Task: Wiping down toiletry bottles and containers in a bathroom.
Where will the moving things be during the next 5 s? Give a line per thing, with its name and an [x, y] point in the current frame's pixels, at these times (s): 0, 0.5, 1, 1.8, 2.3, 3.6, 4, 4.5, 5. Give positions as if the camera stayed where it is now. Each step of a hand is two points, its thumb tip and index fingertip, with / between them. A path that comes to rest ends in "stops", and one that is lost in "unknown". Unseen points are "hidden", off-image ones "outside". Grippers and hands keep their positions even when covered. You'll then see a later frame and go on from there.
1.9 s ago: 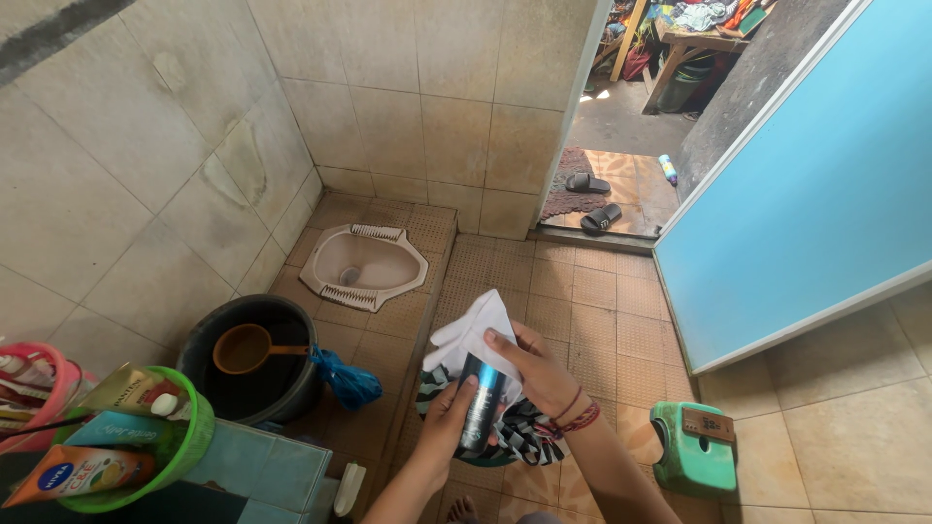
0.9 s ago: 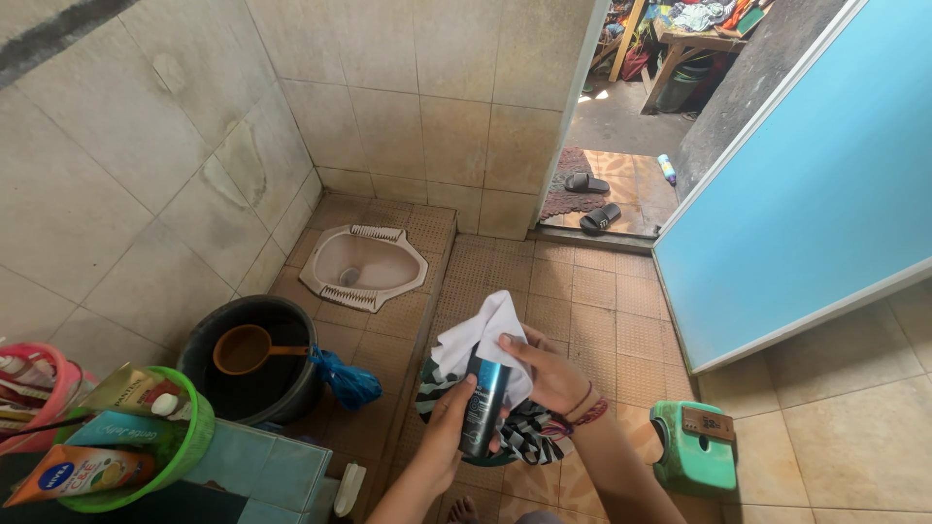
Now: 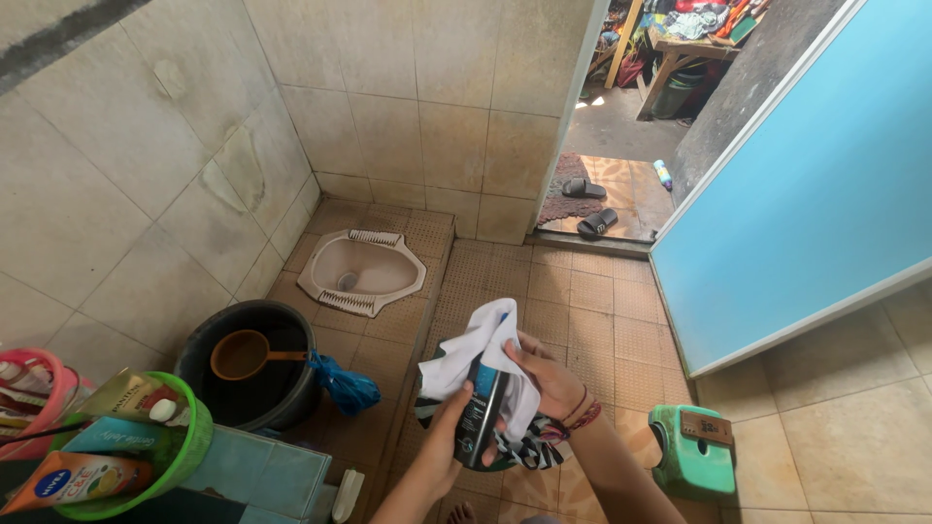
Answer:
right hand: [510, 344]/[487, 336] [504, 335]/[491, 339] [509, 327]/[494, 329] [505, 340]/[490, 341] [506, 332]/[488, 339] [506, 337]/[492, 339] [504, 339]/[484, 332] [488, 351]/[478, 351] [485, 347]/[479, 347]

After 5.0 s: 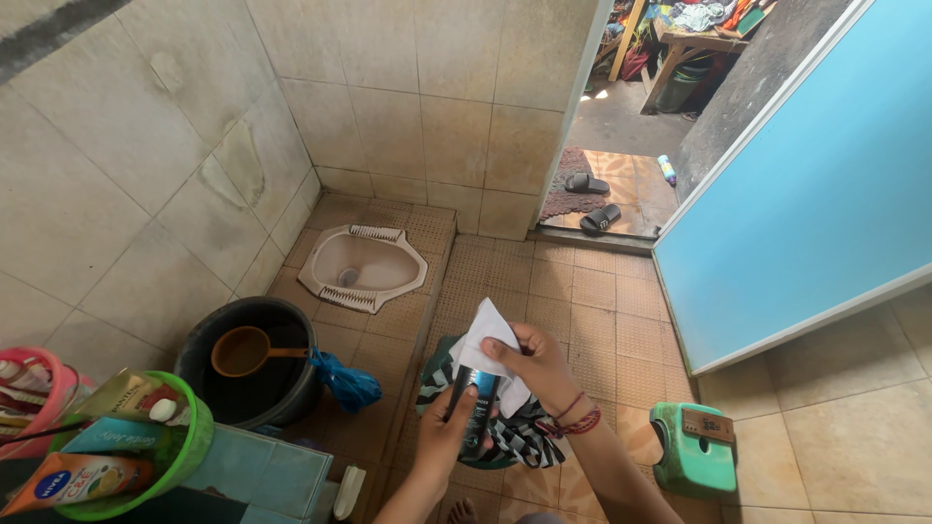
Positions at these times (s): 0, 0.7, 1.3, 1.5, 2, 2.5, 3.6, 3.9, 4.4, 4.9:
black and blue shampoo bottle: [475, 409] [483, 414] [494, 421] [503, 414] [523, 419] [533, 421] [522, 413] [522, 415] [514, 415] [512, 413]
white cloth: [488, 344] [494, 340] [496, 353] [502, 345] [531, 353] [540, 348] [528, 346] [526, 342] stops
left hand: [472, 387]/[488, 391] [469, 386]/[493, 411] [477, 391]/[504, 408] [489, 385]/[513, 401] [512, 391]/[532, 399] [521, 397]/[540, 413] [508, 391]/[529, 402] [504, 393]/[528, 408] [496, 394]/[521, 405] [497, 391]/[521, 402]
right hand: [489, 345]/[483, 344] [513, 336]/[499, 335] [510, 353]/[490, 346] [516, 335]/[499, 338] [538, 352]/[525, 349] [555, 343]/[541, 341] [545, 334]/[527, 338] [550, 329]/[528, 334] [534, 321]/[517, 331] [536, 327]/[519, 332]

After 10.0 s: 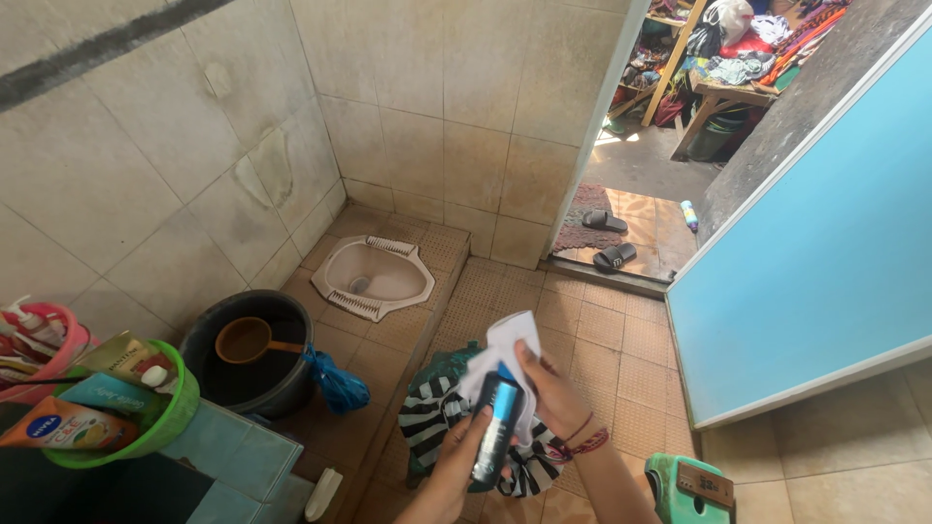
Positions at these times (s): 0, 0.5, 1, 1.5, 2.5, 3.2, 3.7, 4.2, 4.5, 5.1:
left hand: [486, 409]/[508, 423] [481, 411]/[508, 426] [484, 401]/[498, 396] [492, 406]/[503, 394] [473, 399]/[503, 411] [503, 428]/[487, 392] [477, 406]/[499, 421] [485, 407]/[501, 412] [497, 413]/[502, 410] [507, 424]/[513, 416]
right hand: [524, 347]/[499, 353] [528, 340]/[503, 350] [527, 349]/[503, 353] [533, 339]/[510, 346] [534, 345]/[513, 347] [531, 340]/[516, 343] [541, 343]/[511, 347] [521, 363]/[499, 357] stops

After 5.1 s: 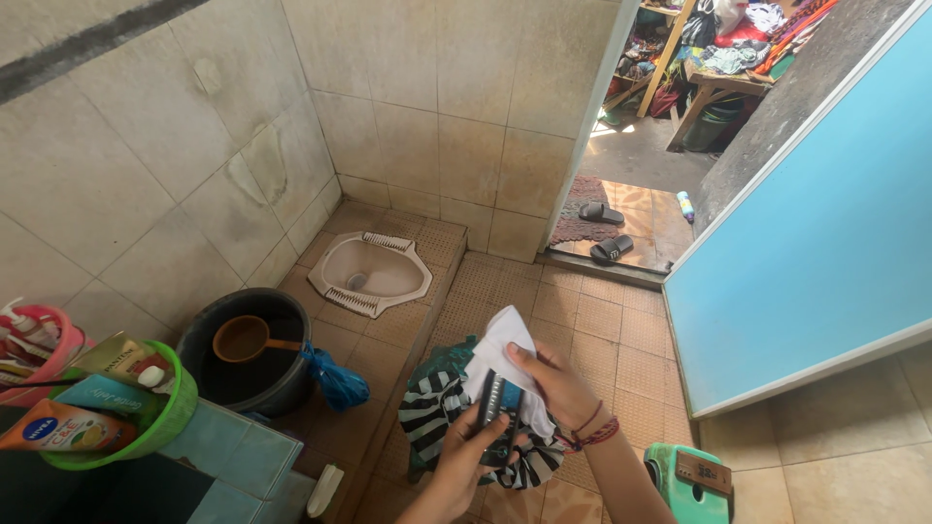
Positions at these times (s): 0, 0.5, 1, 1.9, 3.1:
black and blue shampoo bottle: [499, 419] [490, 415] [490, 413] [486, 420] [480, 411]
left hand: [504, 416]/[510, 409] [469, 399]/[495, 395] [487, 406]/[489, 390] [463, 400]/[501, 408] [486, 407]/[474, 382]

